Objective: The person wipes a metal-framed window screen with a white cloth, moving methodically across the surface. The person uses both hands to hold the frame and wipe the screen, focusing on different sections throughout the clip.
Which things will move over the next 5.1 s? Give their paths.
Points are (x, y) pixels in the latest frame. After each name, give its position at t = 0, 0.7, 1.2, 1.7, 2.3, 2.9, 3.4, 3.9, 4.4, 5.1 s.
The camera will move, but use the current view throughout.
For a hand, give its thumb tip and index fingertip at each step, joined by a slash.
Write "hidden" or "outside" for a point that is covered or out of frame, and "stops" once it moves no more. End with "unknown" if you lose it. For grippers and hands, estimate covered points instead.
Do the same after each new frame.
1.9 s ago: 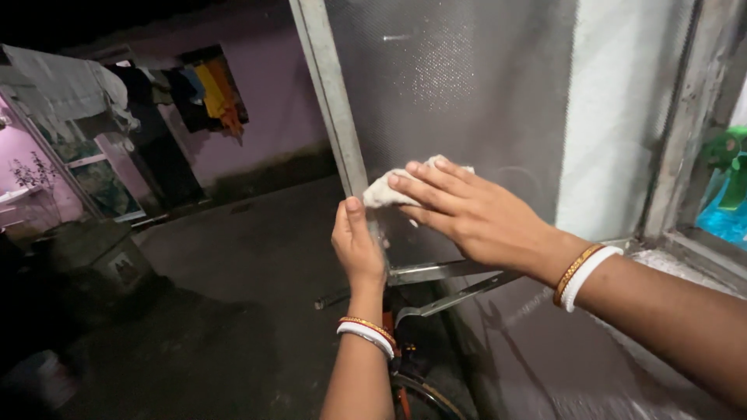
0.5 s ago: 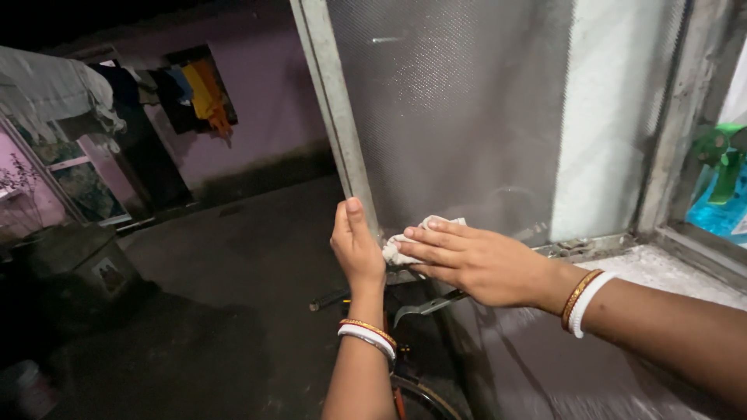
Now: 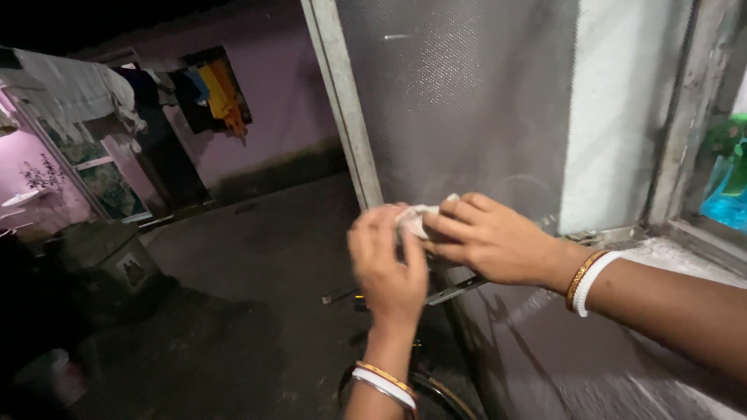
white cloth: (425, 218) (436, 231) (439, 218) (442, 189) (449, 180) (449, 187) (455, 177) (465, 178) (485, 206) (463, 185)
left hand: (408, 228)/(399, 208) (440, 259)/(430, 225) (450, 245)/(438, 205) (435, 215)/(435, 184) (439, 205)/(442, 179) (439, 218)/(438, 194) (430, 206)/(439, 185) (438, 209)/(446, 192) (477, 237)/(468, 219) (505, 228)/(472, 181)
right hand: (454, 253)/(426, 235) (466, 260)/(435, 248) (469, 251)/(441, 228) (468, 226)/(441, 204) (472, 215)/(449, 197) (471, 219)/(448, 200) (477, 212)/(452, 194) (483, 211)/(464, 193) (510, 236)/(483, 219) (504, 242)/(487, 188)

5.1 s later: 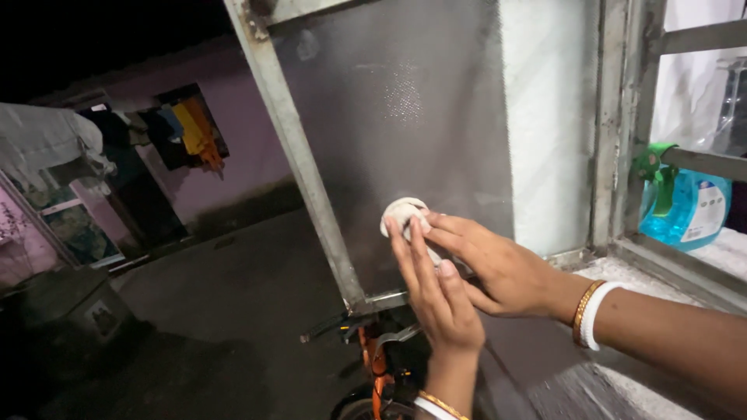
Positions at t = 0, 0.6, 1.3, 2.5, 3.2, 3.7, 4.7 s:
white cloth: (407, 225) (405, 198) (402, 177) (413, 137) (470, 179) (480, 168) (496, 130)
left hand: (446, 264)/(416, 221) (446, 200)/(415, 163) (428, 193)/(402, 150) (434, 159)/(432, 114) (484, 193)/(505, 154) (495, 183)/(515, 143) (512, 148)/(528, 105)
right hand: (449, 276)/(428, 228) (524, 174)/(523, 121) (599, 111)/(637, 53) (608, 107)/(620, 78) (606, 109)/(620, 80) (609, 108)/(623, 78) (609, 113)/(626, 84)

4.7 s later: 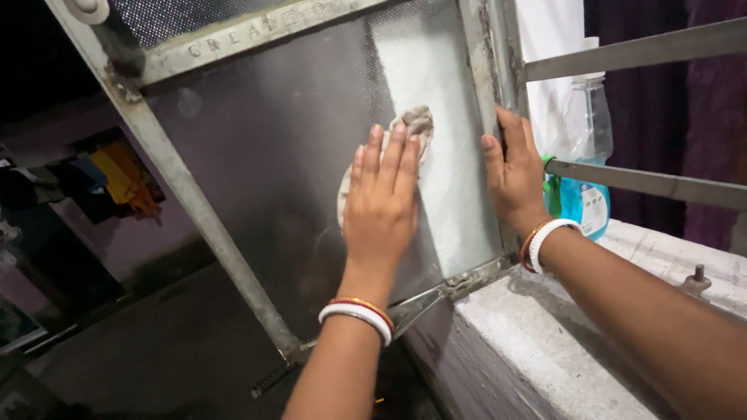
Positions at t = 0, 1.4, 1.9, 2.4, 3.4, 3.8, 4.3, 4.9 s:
white cloth: (388, 163) (431, 178) (437, 176) (439, 173) (434, 193) (426, 192) (419, 201) (430, 217)
left hand: (406, 178)/(411, 139) (444, 189)/(463, 153) (453, 191)/(472, 154) (453, 189)/(474, 154) (451, 209)/(469, 176) (445, 211)/(459, 181) (421, 221)/(442, 181) (421, 237)/(432, 207)
right hand: (486, 137)/(497, 109) (504, 130)/(500, 108) (506, 129)/(503, 109) (508, 129)/(503, 110) (505, 126)/(500, 109) (502, 126)/(500, 108) (496, 143)/(490, 116) (459, 223)/(453, 210)

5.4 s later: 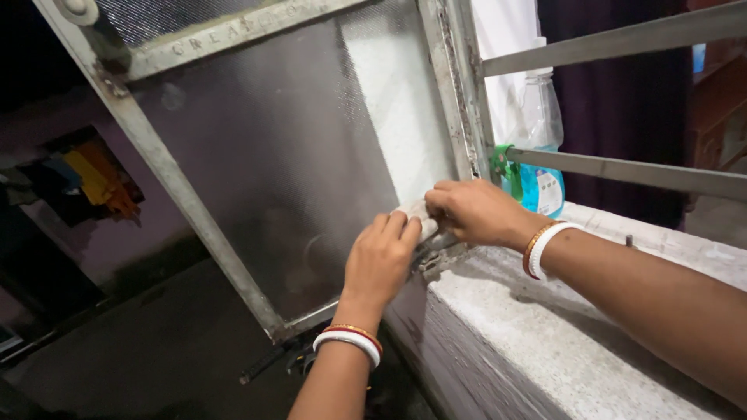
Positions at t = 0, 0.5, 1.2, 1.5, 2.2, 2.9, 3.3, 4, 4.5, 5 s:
white cloth: (417, 219) (406, 205) (425, 169) (443, 217) (446, 211) (435, 203) (418, 181) (387, 223) (384, 213) (369, 213)
left hand: (409, 238)/(414, 223) (408, 230)/(402, 207) (318, 269)/(300, 252) (270, 282)/(232, 275) (260, 280)/(254, 282) (263, 281)/(253, 284) (259, 280)/(250, 283) stops
right hand: (442, 222)/(438, 214) (418, 207)/(427, 198) (428, 198)/(419, 178) (456, 252)/(437, 235) (463, 241)/(431, 243) (447, 222)/(410, 220) (437, 201)/(401, 201) (402, 246)/(365, 242) (397, 234)/(363, 229) (384, 239)/(351, 228)

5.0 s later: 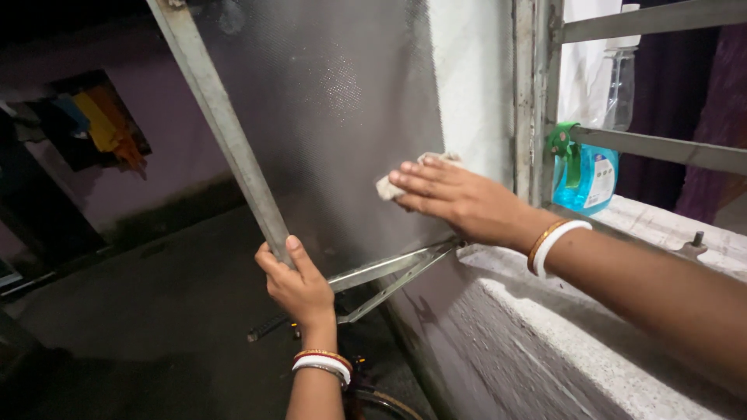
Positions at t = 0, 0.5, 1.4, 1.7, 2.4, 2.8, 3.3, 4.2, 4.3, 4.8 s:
white cloth: (417, 178) (411, 181) (393, 227) (387, 217) (368, 241) (365, 224) (357, 203) (343, 223) (344, 224) (377, 243)
left hand: (291, 237)/(278, 238) (293, 238)/(279, 239) (294, 238)/(277, 238) (293, 238)/(277, 238) (293, 238)/(278, 239) (294, 238)/(277, 238) (297, 238)/(287, 237) (279, 246)/(287, 241) stops
right hand: (430, 207)/(396, 192) (426, 211)/(393, 197) (407, 254)/(374, 248) (398, 245)/(364, 230) (380, 270)/(347, 259) (375, 252)/(342, 235) (371, 237)/(337, 219) (355, 255)/(320, 237) (354, 258)/(320, 240) (386, 278)/(357, 266)

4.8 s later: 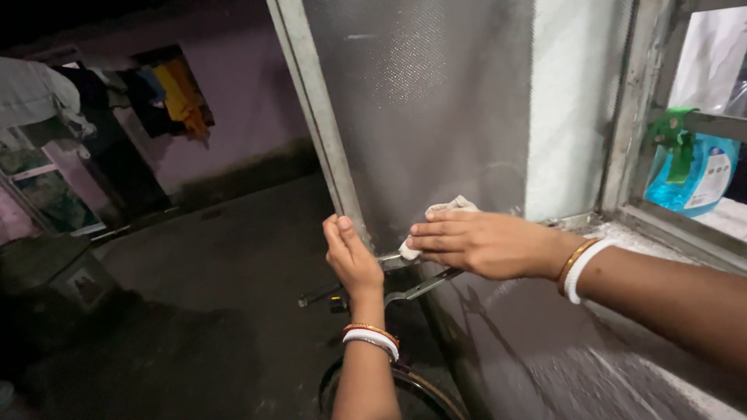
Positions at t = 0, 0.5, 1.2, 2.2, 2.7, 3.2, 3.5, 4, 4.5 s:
white cloth: (439, 229) (431, 234) (443, 189) (431, 170) (413, 171) (389, 167) (380, 197) (380, 186) (381, 170)
right hand: (446, 264)/(416, 249) (442, 272)/(412, 257) (455, 224)/(420, 205) (440, 204)/(408, 181) (423, 203)/(388, 184) (389, 194)/(367, 170) (377, 231)/(353, 194) (380, 213)/(359, 177) (385, 207)/(362, 160)

